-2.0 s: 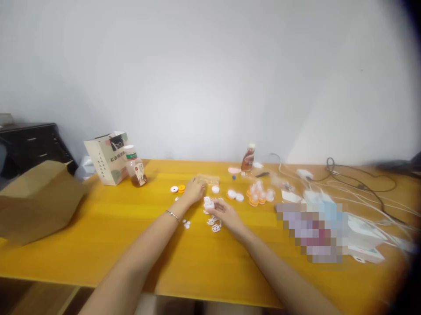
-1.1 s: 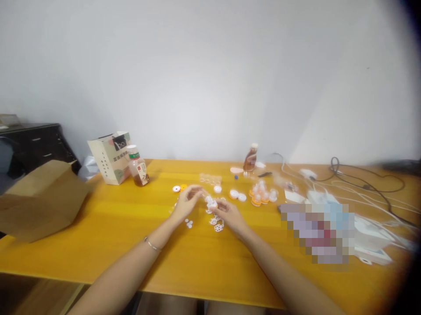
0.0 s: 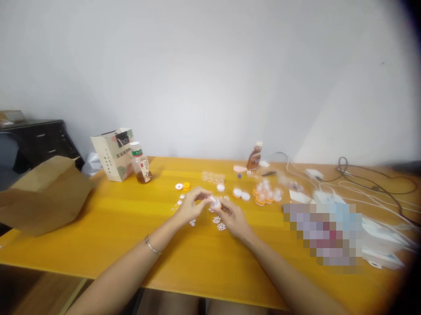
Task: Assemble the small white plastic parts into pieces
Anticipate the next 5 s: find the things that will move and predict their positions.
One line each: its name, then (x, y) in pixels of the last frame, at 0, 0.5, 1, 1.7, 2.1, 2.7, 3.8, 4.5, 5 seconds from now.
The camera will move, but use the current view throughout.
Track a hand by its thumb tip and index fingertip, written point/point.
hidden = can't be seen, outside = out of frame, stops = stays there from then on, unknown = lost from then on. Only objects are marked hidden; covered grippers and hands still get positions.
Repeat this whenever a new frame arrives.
left hand: (211, 199)/(211, 195) (212, 199)/(215, 191) (211, 199)/(215, 193) (211, 198)/(213, 187) (210, 196)/(208, 194) (211, 198)/(209, 196) (209, 197)/(211, 190) stops
right hand: (214, 209)/(210, 200) (217, 206)/(211, 202) (216, 206)/(209, 205) (220, 202)/(213, 202) (216, 205)/(210, 201) (215, 206)/(213, 198) (216, 205)/(211, 199) stops

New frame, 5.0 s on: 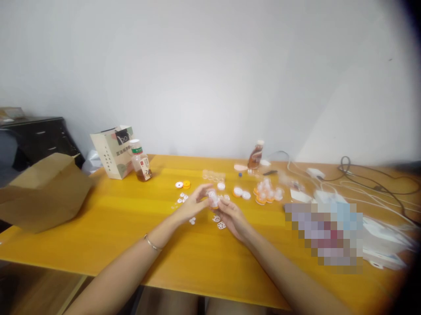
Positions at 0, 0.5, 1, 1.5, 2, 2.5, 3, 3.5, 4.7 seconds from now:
white and orange plastic assembly: (214, 201) (214, 199) (215, 201) (215, 203) (231, 198) (258, 200) (257, 196) stops
clear plastic cap: (212, 196) (211, 195) (213, 195) (214, 199) (231, 196) (258, 198) (257, 195) stops
left hand: (212, 199)/(214, 186) (215, 204)/(215, 194) (216, 203)/(217, 197) (216, 206)/(214, 201) (218, 208)/(217, 194) (216, 209)/(218, 199) (190, 191)/(196, 185) (182, 193)/(182, 192) (181, 185)/(181, 184)
right hand: (219, 202)/(212, 198) (218, 204)/(219, 196) (220, 203)/(219, 199) (213, 211)/(216, 198) (226, 200)/(228, 196) (254, 203)/(260, 195) (255, 197)/(265, 189) (258, 197)/(259, 186) (229, 200)/(229, 202)

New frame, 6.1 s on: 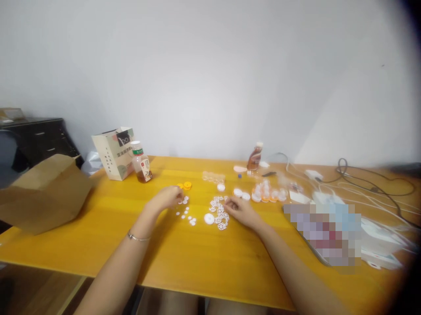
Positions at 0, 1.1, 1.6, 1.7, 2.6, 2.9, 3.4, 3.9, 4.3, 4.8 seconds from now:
white plastic disc with centre hole: (209, 219) (209, 219) (208, 219) (208, 219) (208, 219) (208, 218) (208, 218) (209, 218) (211, 216) (211, 207)
left hand: (181, 200)/(182, 201) (196, 210)/(196, 210) (208, 216)/(208, 217) (208, 215)/(209, 217) (207, 214)/(207, 215) stops
right hand: (225, 206)/(226, 208) (213, 226)/(213, 213) (211, 223)/(210, 213) (211, 223)/(210, 213) (210, 222)/(208, 217) (209, 221)/(207, 217) (209, 221)/(207, 218) (210, 221)/(207, 220) (210, 220)/(209, 215) (213, 209)/(212, 202)

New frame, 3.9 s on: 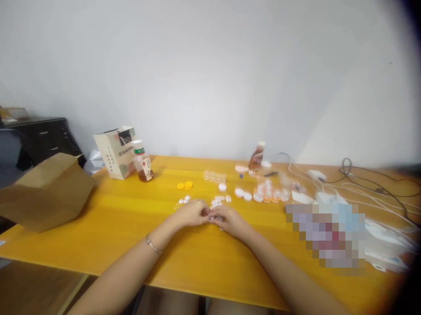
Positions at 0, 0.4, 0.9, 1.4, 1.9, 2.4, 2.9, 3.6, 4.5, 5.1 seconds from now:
white plastic disc with centre hole: (210, 217) (212, 215) (212, 207) (213, 206) (213, 207) (215, 205) (216, 204) (215, 206) stops
small white plastic gear: hidden hidden (191, 217) (193, 217) (199, 206) (213, 205) hidden hidden hidden hidden
small white plastic gear: hidden hidden hidden (198, 216) (198, 216) hidden hidden (199, 216) (206, 201) (213, 204)
right hand: (211, 220)/(208, 219) (211, 220)/(210, 214) (214, 209)/(213, 202) (215, 208)/(214, 201) (214, 209)/(214, 201) (217, 208)/(214, 200) (217, 207)/(215, 200) (217, 207)/(216, 200) (216, 208)/(215, 200) (214, 212)/(214, 203)

